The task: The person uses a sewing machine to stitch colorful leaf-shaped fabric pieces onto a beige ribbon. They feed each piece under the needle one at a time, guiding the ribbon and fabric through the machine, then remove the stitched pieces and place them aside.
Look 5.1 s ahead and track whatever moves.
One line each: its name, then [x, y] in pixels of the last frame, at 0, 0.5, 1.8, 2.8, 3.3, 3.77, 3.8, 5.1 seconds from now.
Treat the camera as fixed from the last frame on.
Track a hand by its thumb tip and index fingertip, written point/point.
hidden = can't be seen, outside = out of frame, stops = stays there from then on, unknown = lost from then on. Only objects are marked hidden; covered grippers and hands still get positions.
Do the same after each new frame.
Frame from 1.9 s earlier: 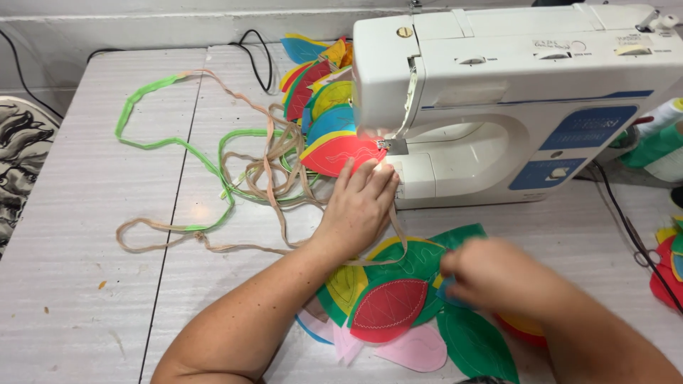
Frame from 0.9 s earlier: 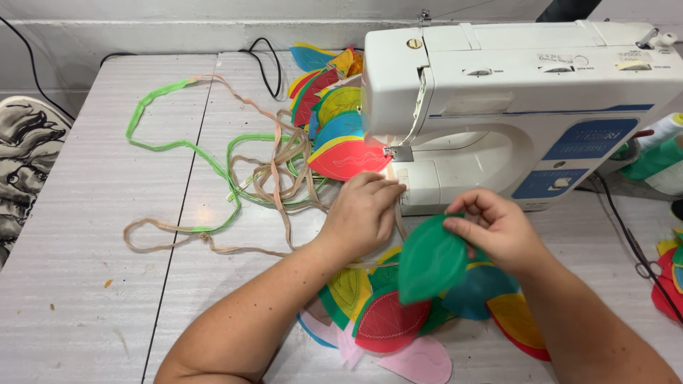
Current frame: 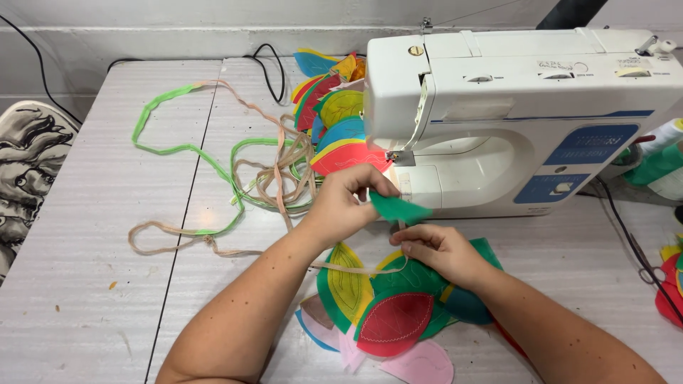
green fabric leaf: [398, 208] [371, 186] [347, 182] [348, 181] [348, 178] stops
left hand: [382, 203]/[387, 192] [364, 181]/[339, 147] [403, 214]/[387, 187] [404, 225]/[390, 187] [408, 221]/[391, 183] stops

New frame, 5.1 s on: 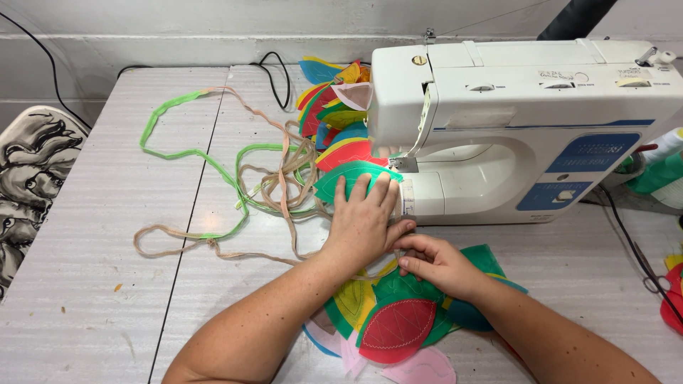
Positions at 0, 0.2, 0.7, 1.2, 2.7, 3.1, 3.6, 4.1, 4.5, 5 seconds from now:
yellow and red fabric leaf: hidden hidden hidden hidden [530, 333] [530, 333] [526, 334] [528, 337] [535, 338] [464, 292]
blue and yellow fabric leaf: [470, 315] [470, 315] [470, 315] [470, 315] [470, 315] [470, 315] [470, 315] [470, 315] [467, 302] [388, 271]
left hand: [411, 221]/[395, 183] [411, 221]/[394, 182] [411, 220]/[393, 181] [412, 220]/[393, 180] [407, 211]/[392, 176] stops
right hand: [402, 261]/[392, 245] [402, 261]/[392, 246] [401, 261]/[390, 246] [401, 261]/[389, 245] [463, 241]/[451, 228] [560, 275]/[543, 243] [510, 320]/[498, 279] [510, 315]/[511, 306] [521, 313]/[522, 315] [444, 279]/[450, 277]

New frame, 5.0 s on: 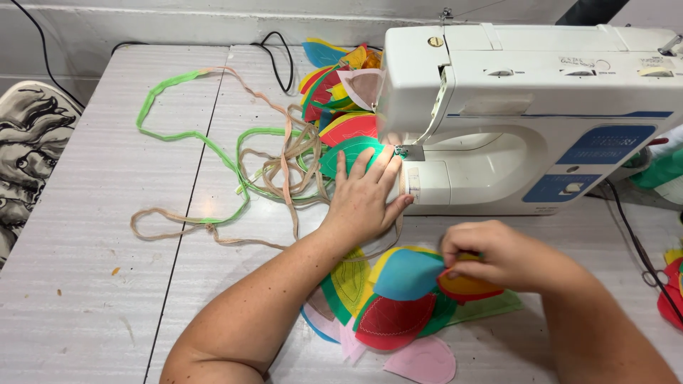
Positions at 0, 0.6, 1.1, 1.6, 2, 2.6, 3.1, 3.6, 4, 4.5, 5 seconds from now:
green fabric leaf: [355, 155] [363, 151] [364, 149] [367, 137] stops
yellow and red fabric leaf: [470, 283] [468, 280] [472, 275] [449, 252] [484, 255] [457, 282] stops
green and yellow fabric leaf: [418, 252] [418, 252] [418, 252] [418, 252] [418, 252] [441, 272] [478, 204] [400, 175] [398, 172] [403, 182] [394, 164]
left hand: [411, 198]/[399, 159] [412, 196]/[398, 157] [413, 197]/[398, 161] [413, 194]/[411, 190] [381, 163]/[384, 166] [371, 152]/[379, 160] [379, 160]/[382, 168] [370, 175]/[374, 152] [368, 172]/[378, 169] [373, 183]/[385, 172] [385, 184]/[390, 180]
right hand: [449, 269]/[455, 268] [434, 260]/[434, 253] [437, 251]/[435, 245] [440, 224]/[434, 208] [471, 226]/[452, 232] [438, 286]/[442, 253] [495, 220]/[489, 198] [415, 240]/[409, 217] [401, 249]/[390, 220] [405, 236]/[399, 216] [405, 243]/[396, 223]

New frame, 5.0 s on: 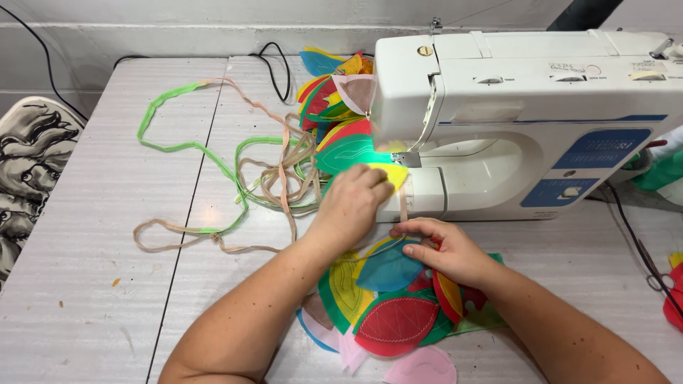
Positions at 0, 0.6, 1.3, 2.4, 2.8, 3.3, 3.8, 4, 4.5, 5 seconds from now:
green and yellow fabric leaf: [384, 176] [361, 179] [360, 178] [360, 176] [360, 174] stops
left hand: [382, 192]/[387, 188] [411, 214]/[399, 182] [416, 219]/[398, 183] [421, 228]/[397, 178] [420, 228]/[397, 176] [420, 227]/[398, 172] stops

